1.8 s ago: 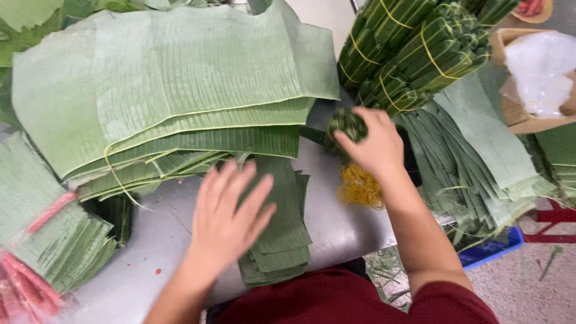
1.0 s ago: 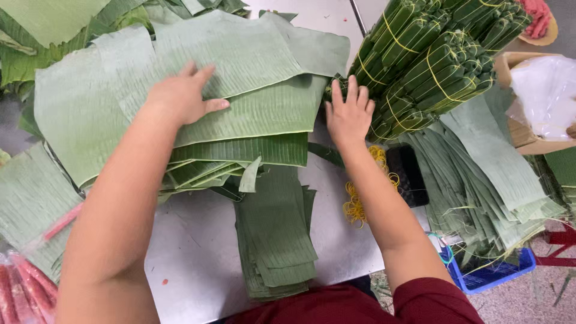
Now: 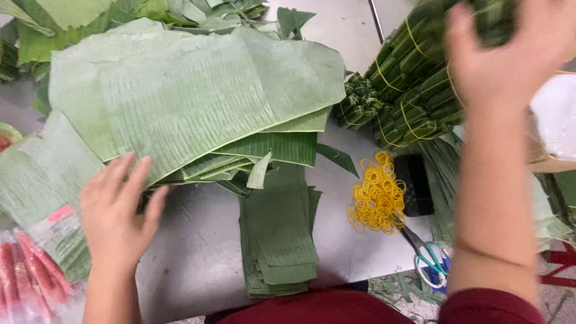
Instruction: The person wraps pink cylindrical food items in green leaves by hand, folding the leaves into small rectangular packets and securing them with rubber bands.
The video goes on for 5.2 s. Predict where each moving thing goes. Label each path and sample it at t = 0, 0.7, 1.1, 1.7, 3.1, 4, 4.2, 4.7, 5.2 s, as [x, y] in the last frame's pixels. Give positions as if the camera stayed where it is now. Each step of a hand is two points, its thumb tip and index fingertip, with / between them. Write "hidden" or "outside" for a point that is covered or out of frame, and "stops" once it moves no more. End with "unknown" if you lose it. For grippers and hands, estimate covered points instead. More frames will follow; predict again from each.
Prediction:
large banana leaf: [212, 99] [208, 115] [216, 152] [234, 124] stops
torn banana leaf strip: hidden hidden hidden outside [303, 225] [293, 290] [295, 278] [277, 212] [267, 219]
pink food stick in plastic: [59, 214] [59, 214] [59, 214] [59, 214] [59, 214] [59, 214] [59, 214] [59, 214] [71, 205]
left hand: [159, 187]/[144, 163] [135, 222]/[144, 217] [175, 230]/[190, 210] outside [305, 276]/[301, 243] [310, 274]/[306, 270] [311, 267]/[303, 270] [206, 212]/[191, 202] [70, 221]/[57, 212]
right hand: [458, 34]/outside [322, 132]/[327, 126] [246, 180]/[242, 189] [215, 256]/[201, 255] [303, 243]/[308, 228] [299, 264]/[309, 256] [301, 252]/[306, 246] [289, 242]/[275, 235] [275, 251]/[260, 243]

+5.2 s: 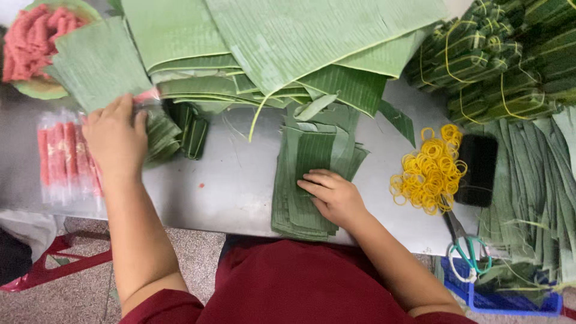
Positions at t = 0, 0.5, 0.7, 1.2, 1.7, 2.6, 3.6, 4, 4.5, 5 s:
torn banana leaf strip: [314, 160] [316, 160] [321, 158] [321, 158] [320, 161] [325, 158] [327, 167] [326, 165] hidden hidden
pink food stick in plastic: [140, 96] [284, 187] [301, 169] [321, 176] [319, 181] hidden hidden hidden hidden hidden
leaf wrapper folded into a packet: [308, 184] [308, 184] [308, 184] [308, 184] [308, 184] [308, 184] [342, 177] [349, 163] [344, 143] [343, 134]
left hand: [137, 113]/[127, 101] [290, 209]/[283, 194] [317, 177]/[310, 172] [301, 170]/[306, 168] [311, 199]/[312, 181] [317, 179]/[318, 168] [323, 168]/[319, 162] [318, 172]/[318, 161] [317, 148]/[315, 137] [317, 146]/[315, 131]
right hand: [313, 196]/[301, 183] [320, 188]/[310, 178] [324, 191]/[320, 178] [341, 184]/[336, 194] [327, 207]/[325, 185] [332, 179]/[330, 167] [336, 183]/[341, 165] [328, 175]/[328, 163] [328, 152]/[331, 141] [336, 157]/[330, 141]

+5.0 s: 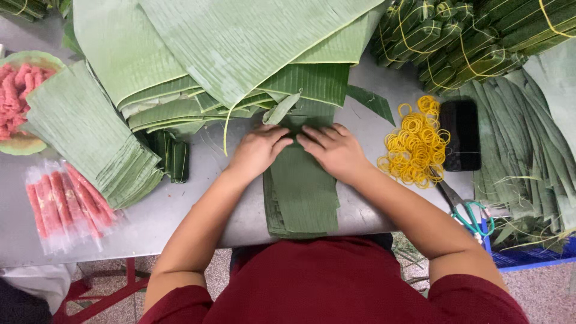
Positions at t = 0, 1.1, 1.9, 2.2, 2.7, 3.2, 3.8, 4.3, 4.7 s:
leaf wrapper folded into a packet: [294, 133] [322, 180] [327, 190] [319, 185] [326, 198] [325, 193] [302, 196] [294, 181] [271, 177]
yellow rubber band: hidden hidden hidden hidden hidden hidden [320, 182] [291, 184] [297, 188]
left hand: [292, 145]/[287, 131] [311, 200]/[312, 149] [308, 190]/[331, 185] [312, 203]/[321, 166] [331, 216]/[336, 176] [337, 223]/[316, 163] [307, 235]/[314, 168] [297, 214]/[291, 150] [291, 196]/[253, 147]
right hand: [312, 152]/[302, 138] [320, 214]/[318, 163] [311, 192]/[311, 182] [316, 200]/[316, 174] [340, 184]/[336, 179] [446, 136]/[452, 129] [331, 180]/[331, 179] [303, 215]/[304, 214] [337, 199]/[320, 215]

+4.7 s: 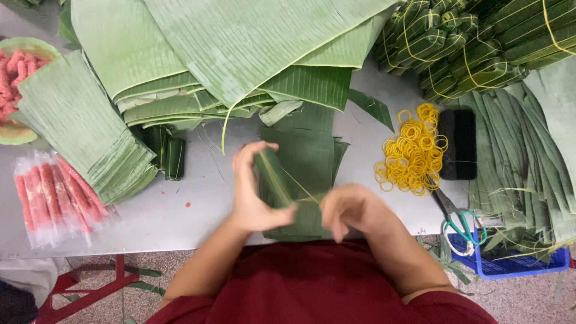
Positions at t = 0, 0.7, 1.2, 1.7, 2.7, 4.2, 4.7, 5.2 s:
large banana leaf: [252, 38] [252, 38] [252, 38] [251, 68] [264, 96] [319, 120] [337, 125] [284, 125]
leaf wrapper folded into a packet: [275, 178] [304, 196] [219, 190] [210, 182] [193, 167] stops
yellow rubber band: [299, 191] [313, 199] hidden hidden hidden hidden hidden hidden
left hand: [292, 199]/[256, 146] [309, 223]/[302, 161] [219, 219]/[209, 167] [171, 166]/[192, 139] [210, 161]/[228, 151] [264, 152]/[251, 148] [308, 158]/[306, 147] [240, 163]/[254, 143]
right hand: [339, 204]/[320, 219] [308, 211]/[298, 179] [281, 156]/[281, 151] [247, 171]/[237, 165] [267, 202]/[264, 207] outside [434, 197]/[419, 194] [331, 171]/[323, 166]

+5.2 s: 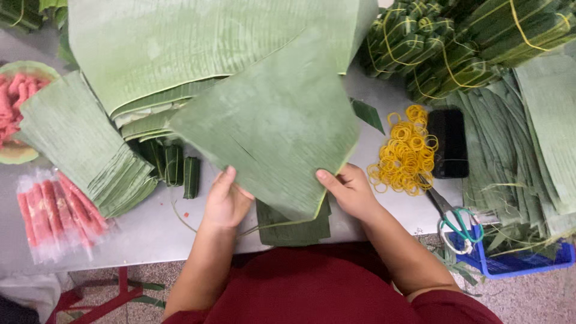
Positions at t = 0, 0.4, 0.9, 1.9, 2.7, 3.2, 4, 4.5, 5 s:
large banana leaf: [275, 131] [366, 101] [273, 140] [284, 178] [225, 167] [306, 200] [284, 170] [306, 222] [300, 233]
left hand: [234, 170]/[247, 150] [203, 165]/[211, 171] [243, 165]/[240, 141] [271, 172]/[269, 161] [211, 157]/[220, 147] [311, 215]/[312, 201] [287, 184]/[297, 183] [285, 181]/[315, 186] [311, 230]/[316, 227]
right hand: [323, 173]/[316, 169] [354, 157]/[341, 162] [317, 193]/[312, 196] outside [364, 234]/[360, 250] [445, 174]/[459, 162] [329, 223]/[332, 216] [309, 241]/[292, 220] [297, 220]/[312, 212]

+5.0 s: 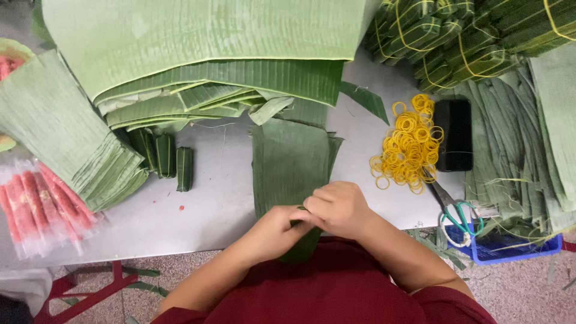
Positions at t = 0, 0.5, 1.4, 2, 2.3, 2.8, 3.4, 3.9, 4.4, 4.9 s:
large banana leaf: [301, 229] [296, 174] [294, 184] [297, 181] [297, 181] [301, 174] [303, 166] [303, 157] [293, 192] [303, 188]
pink food stick in plastic: hidden [21, 190] [195, 187] [295, 192] [299, 196] [298, 188] hidden hidden [279, 195] hidden
left hand: [312, 226]/[317, 223] [34, 198]/[28, 190] [189, 201]/[185, 189] [279, 190]/[270, 196] [295, 215]/[293, 191] [291, 195]/[292, 169] [296, 176]/[297, 168] [298, 165]/[298, 154] [286, 234]/[293, 219] [301, 197]/[297, 189]
right hand: [298, 215]/[314, 208] [295, 200]/[282, 191] [292, 209]/[285, 175] [314, 192]/[322, 192] [307, 219]/[309, 193] [313, 199]/[307, 191] [312, 188]/[311, 179] [311, 173]/[304, 158] [305, 208]/[299, 189] [310, 199]/[307, 188]

